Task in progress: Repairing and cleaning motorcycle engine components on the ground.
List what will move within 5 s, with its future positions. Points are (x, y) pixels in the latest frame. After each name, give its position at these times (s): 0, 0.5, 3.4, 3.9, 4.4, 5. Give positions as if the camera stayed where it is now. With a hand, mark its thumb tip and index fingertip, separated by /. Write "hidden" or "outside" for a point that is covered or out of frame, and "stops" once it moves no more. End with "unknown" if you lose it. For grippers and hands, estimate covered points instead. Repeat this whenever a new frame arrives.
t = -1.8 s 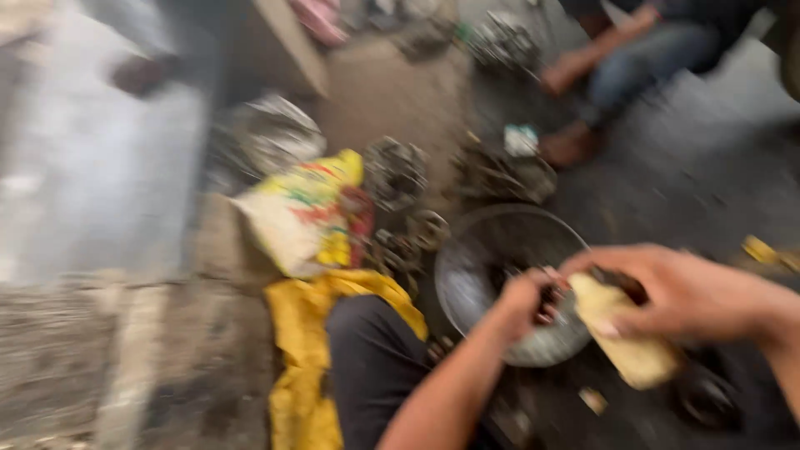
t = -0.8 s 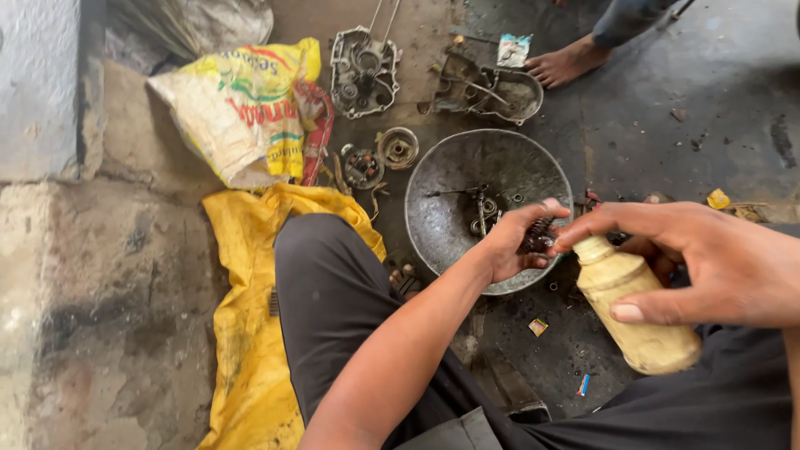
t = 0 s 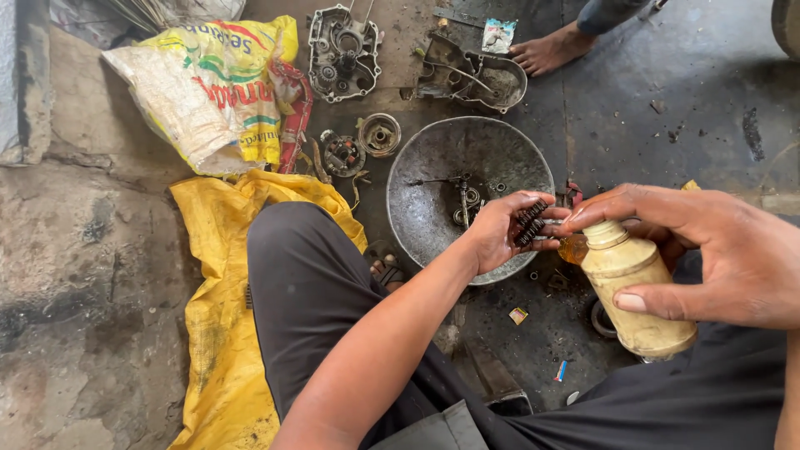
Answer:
cream plastic bottle: (635, 290) (629, 283) hidden outside outside outside
handful of small dark metal engine parts: (469, 204) (469, 204) (469, 204) (469, 204) (469, 204) (490, 245)
metal shaft with lever arm: (464, 200) (464, 200) (464, 200) (492, 257) (510, 245) (595, 253)
left hand: (528, 198)/(551, 199) (521, 198)/(546, 195) (499, 141)/(496, 129) (487, 274)/(458, 253) (451, 250)/(441, 238) (490, 245)/(469, 242)
right hand: (622, 300)/(573, 223) (623, 302)/(588, 216) unknown

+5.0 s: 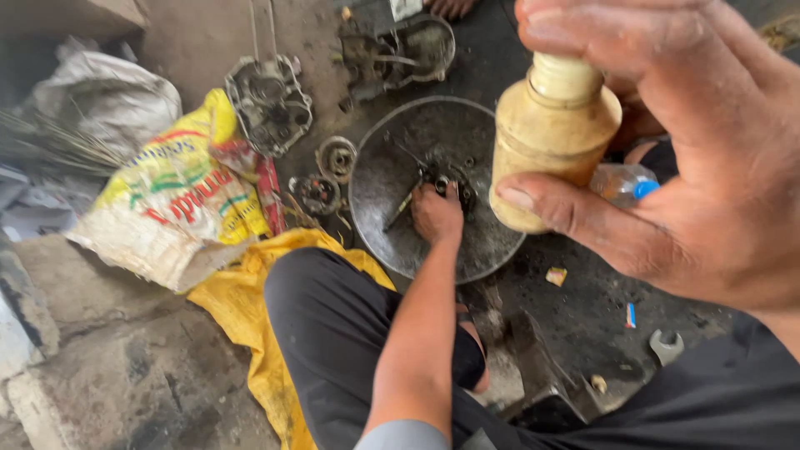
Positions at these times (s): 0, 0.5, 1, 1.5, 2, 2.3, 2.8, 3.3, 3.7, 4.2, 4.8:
cream plastic bottle: (552, 144) (516, 142) (511, 153) (513, 152) (518, 147) (522, 137) (519, 123) (496, 138) (528, 115) (560, 91) (571, 82)
left hand: (452, 185)/(434, 192) (426, 199)/(425, 203) (441, 206)/(435, 189) (465, 202)/(454, 187) (427, 196)/(422, 196) (458, 203)/(444, 200) (456, 175)/(449, 167) (459, 167)/(454, 160) (469, 197)/(465, 189) (484, 227)/(481, 217) (484, 228)/(485, 220)
right hand: (509, 185)/(530, 39) (479, 191)/(485, 43) (471, 207)/(476, 67) (474, 208)/(478, 68) (480, 202)/(483, 58) (478, 192)/(486, 49) (482, 183)/(480, 44) (478, 200)/(456, 62) (498, 185)/(487, 29) (529, 159)/outside (539, 129)/outside

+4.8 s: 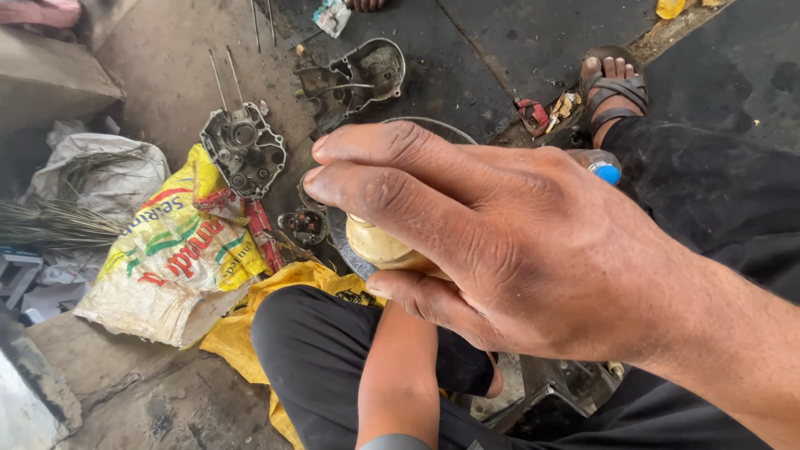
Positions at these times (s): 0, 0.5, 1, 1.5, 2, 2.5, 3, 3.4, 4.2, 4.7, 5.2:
cream plastic bottle: (388, 244) (402, 259) (435, 268) (442, 273) (430, 298) (450, 316) (419, 341) (405, 332) (391, 336) (395, 340) (418, 343)
handful of small dark metal engine parts: hidden hidden hidden hidden hidden (412, 232) (417, 210) (426, 203) (441, 204) (447, 201) (446, 192)
left hand: (451, 267)/(452, 257) (438, 252)/(442, 244) (429, 248)/(434, 240) (426, 248)/(431, 240) (460, 193)/(464, 187) (404, 200)/(413, 197) (406, 185)/(417, 184) (407, 178)/(420, 178) (430, 179)/(444, 169) (440, 174)/(452, 163) (431, 168)/(440, 164)
right hand: (378, 279)/(326, 187) (388, 295)/(346, 205) (427, 320)/(382, 218) (428, 313)/(391, 222) (424, 330)/(380, 254) (426, 341)/(366, 268) (399, 360)/(363, 289) (371, 360)/(345, 285) (366, 350)/(333, 286) (369, 358)/(337, 290) (398, 363)/(350, 289)

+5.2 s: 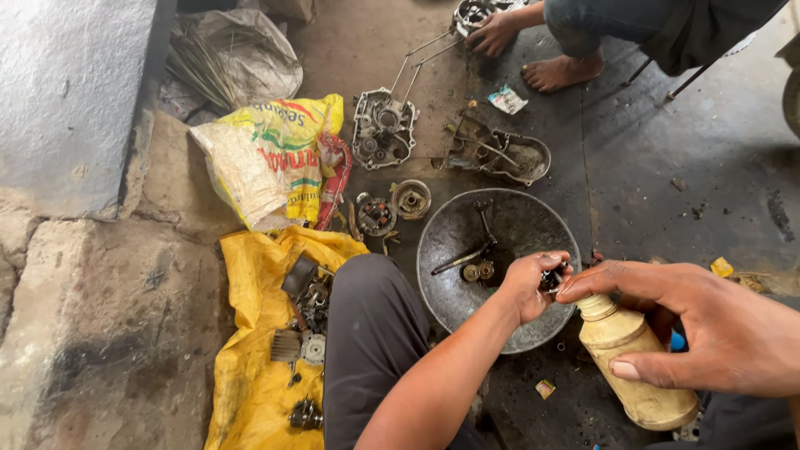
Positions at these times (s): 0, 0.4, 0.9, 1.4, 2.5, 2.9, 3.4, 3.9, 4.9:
cream plastic bottle: (635, 363) (644, 348) (652, 352) (655, 360) (660, 357) (658, 352) (623, 298) (714, 308) (706, 321)
handful of small dark metal engine parts: (551, 278) (554, 283) (549, 278) (552, 273) (549, 284) (550, 284) (506, 249) hidden hidden
left hand: (554, 254)/(563, 256) (560, 253)/(575, 263) (555, 253)/(561, 268) (555, 249)/(566, 262) (554, 259)/(566, 264) (552, 261)/(575, 268) (522, 222)/(530, 226) (482, 269)/(484, 263) (468, 270)/(473, 267)
right hand: (607, 367)/(561, 293) (619, 351)/(579, 280) (630, 351)/(588, 278) (643, 364)/(599, 290) (643, 364)/(599, 290) (641, 361)/(597, 286) (605, 330)/(611, 267) (674, 340)/(725, 281) (672, 345)/(700, 275)

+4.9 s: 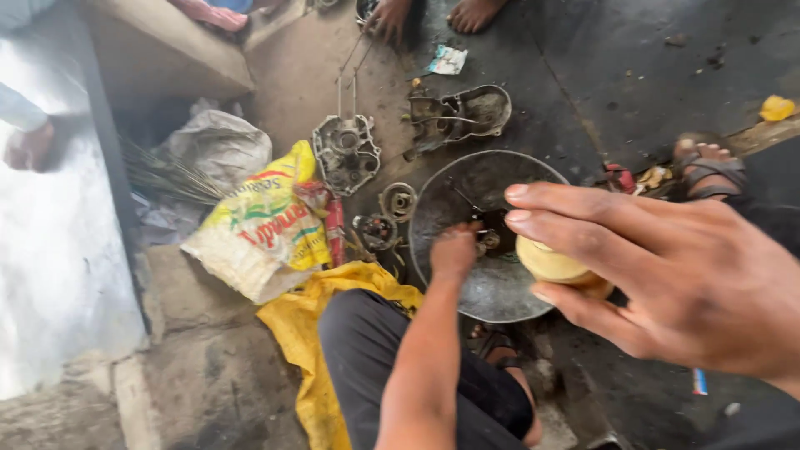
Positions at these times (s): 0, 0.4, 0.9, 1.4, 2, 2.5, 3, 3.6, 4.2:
cream plastic bottle: (560, 260) (568, 251) (575, 251) (571, 252) (576, 255) (586, 258) (580, 261) (614, 271) (544, 336)
left hand: (466, 235)/(472, 229) (468, 245)/(475, 237) (469, 243)/(471, 242) (466, 224)/(468, 241) (479, 241)/(481, 231) (480, 245)/(478, 241) (480, 220)/(484, 222) (473, 228)/(476, 212) (482, 229)/(494, 234)
right hand: (545, 295)/(525, 216) (553, 287)/(535, 203) (563, 284)/(539, 203) (552, 284)/(530, 205) (559, 284)/(533, 203) (570, 292)/(545, 203) (563, 294)/(538, 206) (589, 306)/(567, 218) (508, 354)/(477, 279)

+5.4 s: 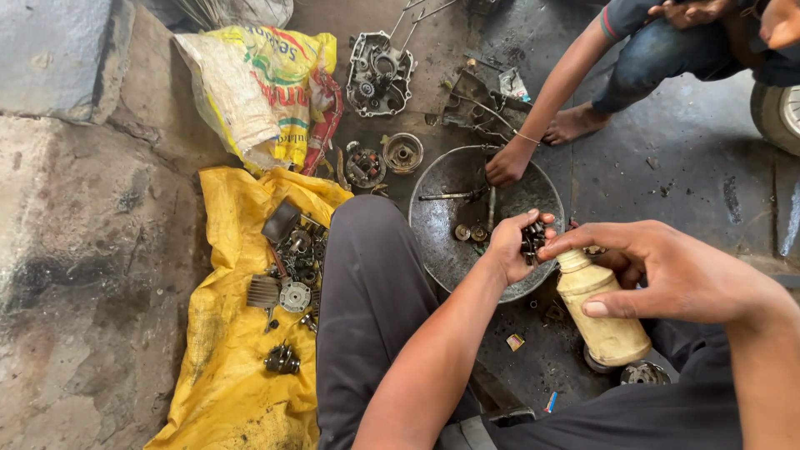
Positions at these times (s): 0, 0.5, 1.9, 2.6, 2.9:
cream plastic bottle: (601, 309) (606, 297) (610, 312) (620, 297) (623, 297)
left hand: (534, 210)/(548, 219) (542, 212)/(554, 223) (534, 210)/(544, 221) (538, 213)/(564, 226) (533, 220)/(552, 231)
right hand: (585, 311)/(552, 257) (593, 301)/(559, 244) (596, 316)/(558, 259) (607, 301)/(569, 241) (606, 300)/(575, 239)

